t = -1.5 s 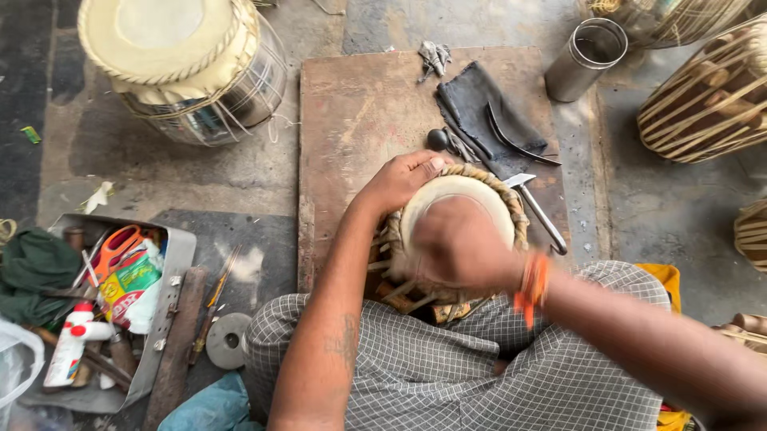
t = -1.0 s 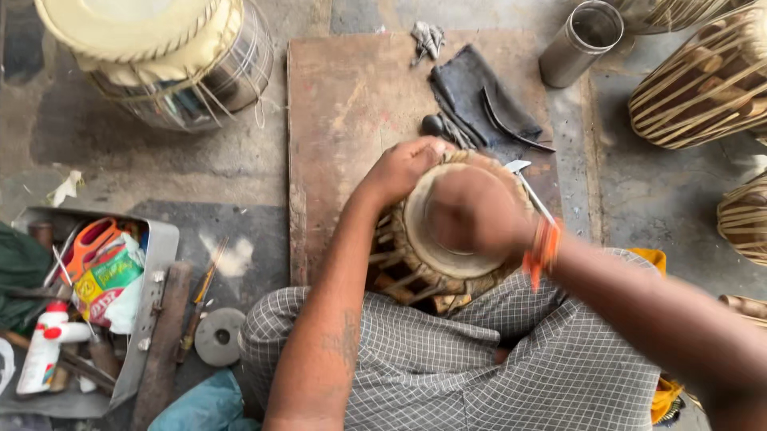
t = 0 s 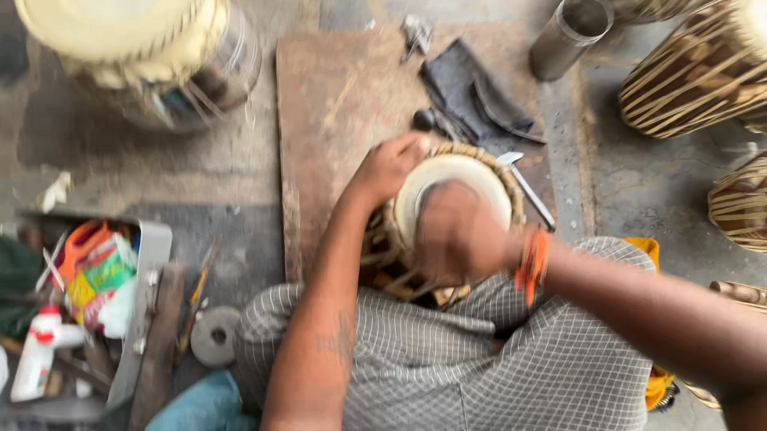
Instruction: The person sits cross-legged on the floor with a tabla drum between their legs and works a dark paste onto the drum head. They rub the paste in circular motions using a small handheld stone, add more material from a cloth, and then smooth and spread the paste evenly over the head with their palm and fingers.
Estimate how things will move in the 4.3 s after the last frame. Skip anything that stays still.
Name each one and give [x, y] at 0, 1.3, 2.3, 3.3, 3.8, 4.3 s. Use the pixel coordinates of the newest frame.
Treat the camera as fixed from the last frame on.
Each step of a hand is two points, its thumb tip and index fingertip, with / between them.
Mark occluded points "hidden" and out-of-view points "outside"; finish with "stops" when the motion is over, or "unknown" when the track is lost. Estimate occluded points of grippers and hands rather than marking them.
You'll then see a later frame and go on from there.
small wooden tabla drum with dark centre patch: [448, 219] [423, 217] [416, 213] [414, 211] [415, 221] [407, 212]
left hand: [422, 147]/[427, 147] [384, 140]/[379, 149] [393, 151]/[393, 145] [389, 148]/[385, 145] [380, 151]/[377, 146] unknown
right hand: [420, 240]/[429, 227] [423, 190]/[433, 180] [403, 250]/[397, 234] [386, 235]/[395, 225] [386, 195]/[397, 188] [385, 220]/[405, 212]

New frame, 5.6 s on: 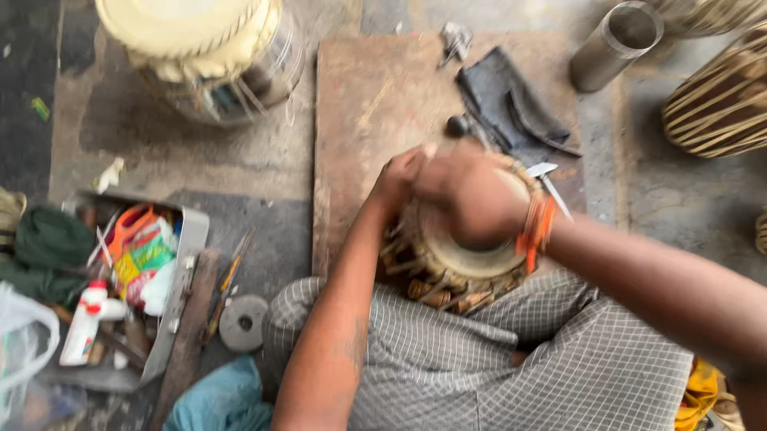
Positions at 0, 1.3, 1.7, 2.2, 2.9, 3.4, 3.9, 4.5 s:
left hand: [427, 144]/[440, 150] [425, 146]/[433, 145] [422, 144]/[437, 147] [408, 143]/[404, 171] [446, 167]/[446, 157] [444, 165]/[427, 150] [445, 172]/[451, 153] [446, 167]/[445, 153]
right hand: [424, 230]/[426, 211] [431, 205]/[434, 188] [422, 222]/[418, 203] [431, 222]/[440, 209] [444, 273]/[459, 254] [462, 228]/[470, 212] [469, 262]/[467, 245] [466, 238]/[478, 224]

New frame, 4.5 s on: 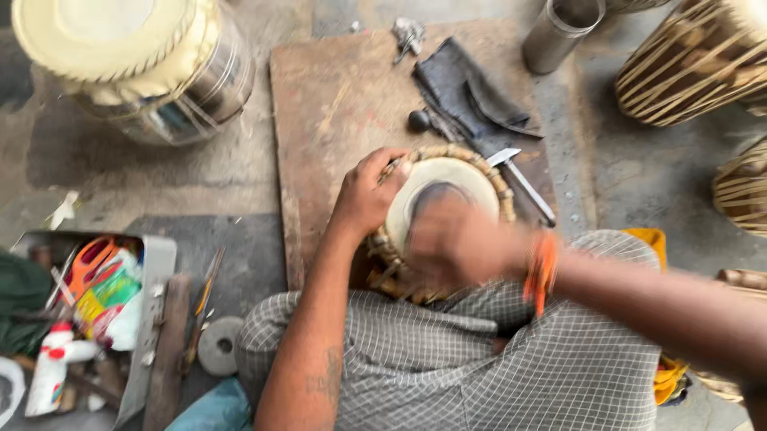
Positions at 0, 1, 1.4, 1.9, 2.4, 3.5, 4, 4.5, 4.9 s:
left hand: [407, 166]/[404, 151] [402, 163]/[398, 152] [403, 163]/[400, 154] [401, 162]/[398, 157] [399, 163]/[395, 157] [391, 159]/[388, 160] [389, 155]/[387, 158] [386, 154]/[384, 155] [386, 149]/[383, 151]
right hand: [434, 235]/[444, 219] [417, 227]/[425, 210] [423, 235]/[425, 219] [443, 208]/[447, 192] [434, 204]/[443, 188] [427, 198]/[433, 186] [409, 206]/[422, 196] [402, 235]/[409, 218] [399, 226]/[402, 209]

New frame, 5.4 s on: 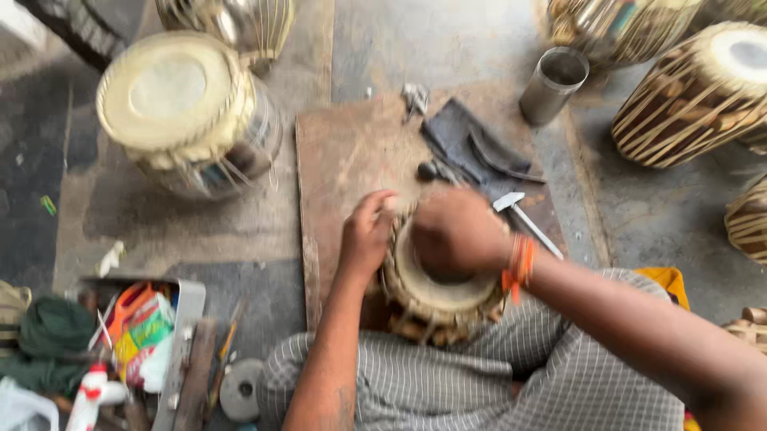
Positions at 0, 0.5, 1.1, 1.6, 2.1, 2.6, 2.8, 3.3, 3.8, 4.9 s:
left hand: [390, 195]/[385, 182] [55, 209]/[148, 66] [402, 198]/[412, 200] [396, 204]/[396, 197] [460, 251]/[445, 244] [469, 221]/[463, 223] [470, 208]/[461, 222] [474, 225]/[464, 241] [476, 208]/[464, 223] [461, 201]/[453, 213]
right hand: [415, 268]/[423, 254] [410, 271]/[426, 261] [407, 288]/[413, 272] [411, 267]/[408, 253] [534, 171]/[506, 140] [475, 217]/[465, 193] [479, 214]/[467, 192] stops

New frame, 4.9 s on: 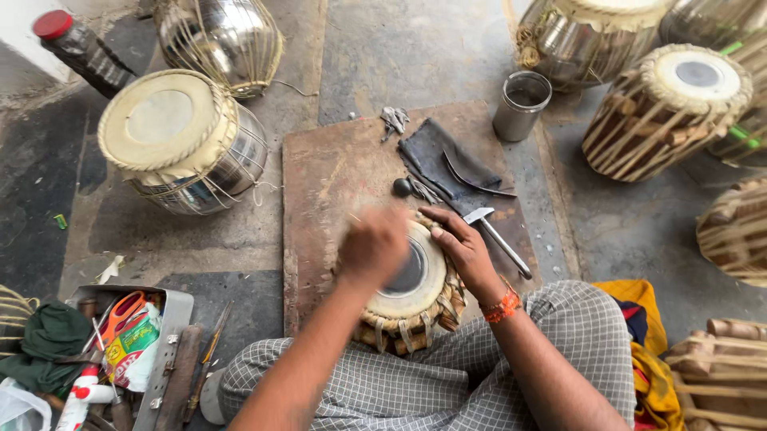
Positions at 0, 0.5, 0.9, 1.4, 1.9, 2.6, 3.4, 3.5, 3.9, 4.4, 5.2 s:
left hand: [408, 216]/[403, 228] [415, 231]/[408, 240] [409, 222]/[405, 230] [419, 226]/[410, 239] [425, 232]/[415, 242] [409, 226]/[407, 237] [423, 209]/[417, 209] [421, 214]/[418, 215] [427, 230]/[424, 235] [417, 223]/[410, 234] [414, 213]/[409, 220]
right hand: [434, 231]/[422, 211] [435, 233]/[424, 213] [436, 231]/[425, 211] [438, 231]/[430, 218] [438, 233]/[428, 217] [630, 72]/outside [451, 237]/[437, 223] [449, 235]/[435, 219] stops

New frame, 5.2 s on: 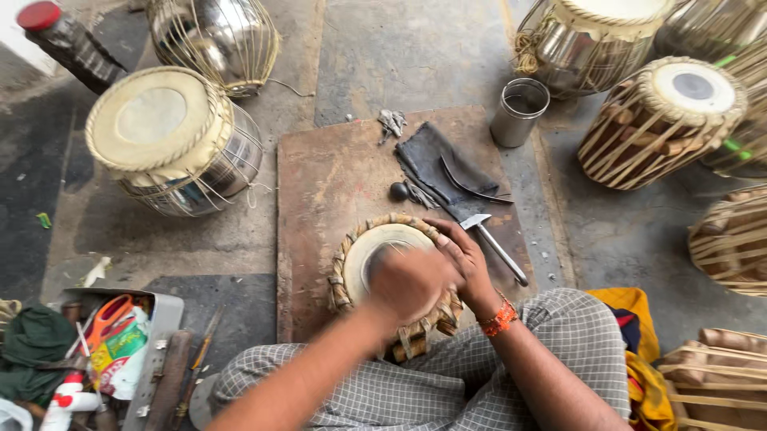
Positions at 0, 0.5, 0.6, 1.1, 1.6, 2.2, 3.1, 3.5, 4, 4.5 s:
left hand: [405, 220]/[400, 228] [416, 219]/[414, 210] [431, 223]/[418, 193] [352, 219]/[371, 216] [347, 224]/[343, 238] [363, 223]/[376, 228] [370, 224]/[382, 216] [368, 228]/[384, 219] [366, 223]/[371, 224] [362, 230]/[361, 234]
right hand: [442, 239]/[428, 223] [437, 247]/[432, 219] [427, 264]/[423, 223] [372, 255]/[389, 250] [368, 250]/[371, 247] [369, 288]/[371, 276] [373, 290]/[376, 275] [361, 280]/[368, 266] [371, 299]/[373, 279] [350, 308]/[369, 292]

